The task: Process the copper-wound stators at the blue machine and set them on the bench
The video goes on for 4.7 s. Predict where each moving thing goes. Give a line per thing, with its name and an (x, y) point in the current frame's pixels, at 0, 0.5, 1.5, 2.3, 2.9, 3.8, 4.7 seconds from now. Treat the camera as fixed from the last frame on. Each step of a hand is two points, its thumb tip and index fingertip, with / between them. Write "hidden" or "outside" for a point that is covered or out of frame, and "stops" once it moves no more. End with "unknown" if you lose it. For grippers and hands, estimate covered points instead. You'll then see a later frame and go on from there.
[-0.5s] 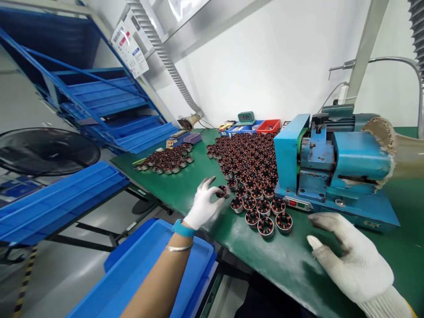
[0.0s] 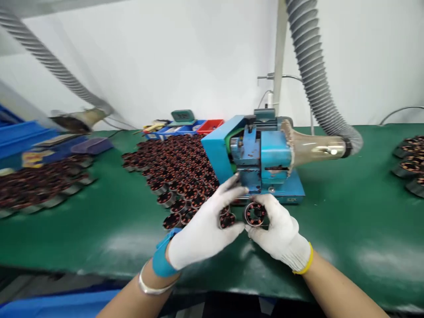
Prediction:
copper-wound stator: (255, 214) (270, 187) (267, 197) (269, 198) (270, 187) (273, 180) (273, 198)
left hand: (244, 228)/(252, 198) (281, 192)/(272, 181) (274, 211)/(271, 180) (277, 206)/(265, 184) (280, 193)/(269, 179) (283, 183)/(273, 177) (286, 201)/(270, 186)
right hand: (251, 227)/(249, 203) (264, 195)/(270, 178) (266, 211)/(268, 181) (283, 189)/(283, 195) (268, 192)/(268, 179) (274, 183)/(271, 178) (300, 181)/(291, 182)

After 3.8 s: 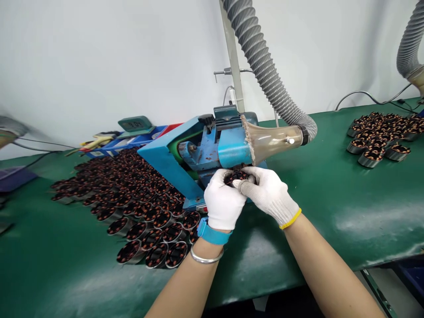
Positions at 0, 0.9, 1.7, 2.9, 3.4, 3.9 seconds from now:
copper-wound stator: (237, 179) (239, 197) (236, 189) (21, 308) hidden hidden
left hand: (248, 179)/(238, 176) (252, 197)/(235, 186) (248, 189)/(236, 181) (62, 281)/(36, 286) (151, 250)/(199, 244) (168, 243)/(216, 229)
right hand: (235, 182)/(235, 178) (260, 175)/(254, 178) (241, 182)/(236, 179) unknown

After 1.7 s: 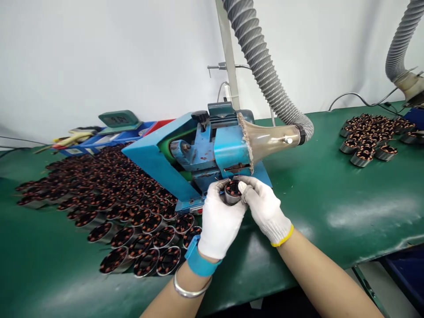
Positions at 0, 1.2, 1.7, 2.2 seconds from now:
copper-wound stator: (233, 191) outside hidden hidden
left hand: (246, 190)/(232, 181) (32, 300)/outside (140, 261)/(195, 251) (159, 252)/(212, 234)

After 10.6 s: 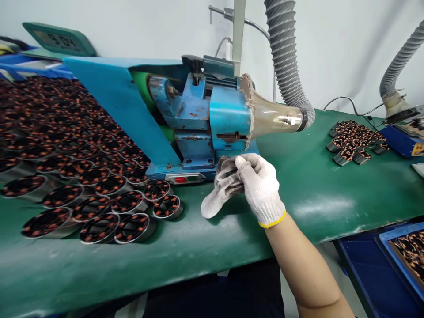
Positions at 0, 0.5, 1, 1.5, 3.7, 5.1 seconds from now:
white work glove: (222, 187) (221, 189) (216, 204) (192, 221) (171, 186) hidden
right hand: (237, 156)/(231, 163) (234, 158)/(232, 165) (235, 163)/(230, 171) (233, 168)/(230, 176) (180, 249)/(172, 257) (222, 177)/(231, 148)

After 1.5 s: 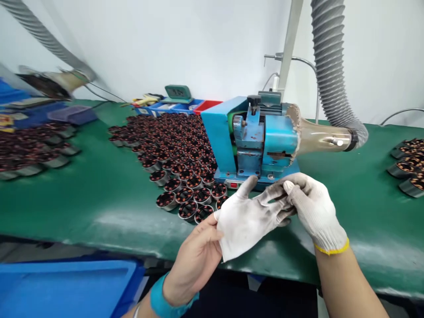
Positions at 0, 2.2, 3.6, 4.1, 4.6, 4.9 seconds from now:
white work glove: (248, 218) (246, 188) hidden hidden hidden hidden
left hand: (229, 230)/(233, 211) (265, 184)/(269, 199) unknown
right hand: (282, 181)/(278, 187) (246, 235)/(240, 239) (273, 187)/(281, 164) (296, 180)/(310, 157) (240, 239)/(235, 245) (228, 260)/(221, 266)

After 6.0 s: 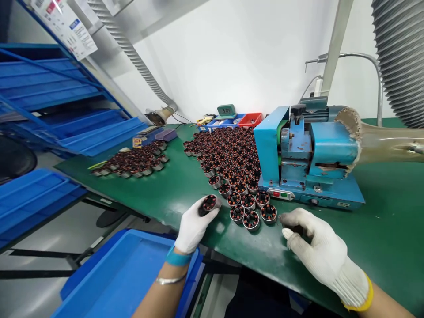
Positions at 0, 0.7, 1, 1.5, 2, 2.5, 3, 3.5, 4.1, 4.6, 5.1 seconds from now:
copper-wound stator: (209, 205) (311, 232) (322, 208) (342, 181) (342, 180) (340, 186) (326, 195) (319, 200) (323, 198) (332, 180) (341, 178)
left hand: (220, 207)/(215, 197) (302, 234)/(317, 223) (321, 220)/(321, 199) (344, 192)/(337, 176) (339, 185)/(336, 173) (338, 197)/(331, 178) (332, 209)/(321, 182) (323, 206)/(318, 187) (332, 210)/(324, 186) (341, 191)/(327, 174) (349, 189)/(334, 174)
right hand: (288, 231)/(280, 225) (311, 211)/(314, 213) (340, 189)/(337, 185) (330, 185)/(331, 173) (333, 182)/(333, 170) (333, 190)/(334, 173) (340, 205)/(331, 184) (355, 182)/(352, 200) (376, 175)/(366, 190) (330, 186)/(328, 174) (337, 183)/(332, 172)

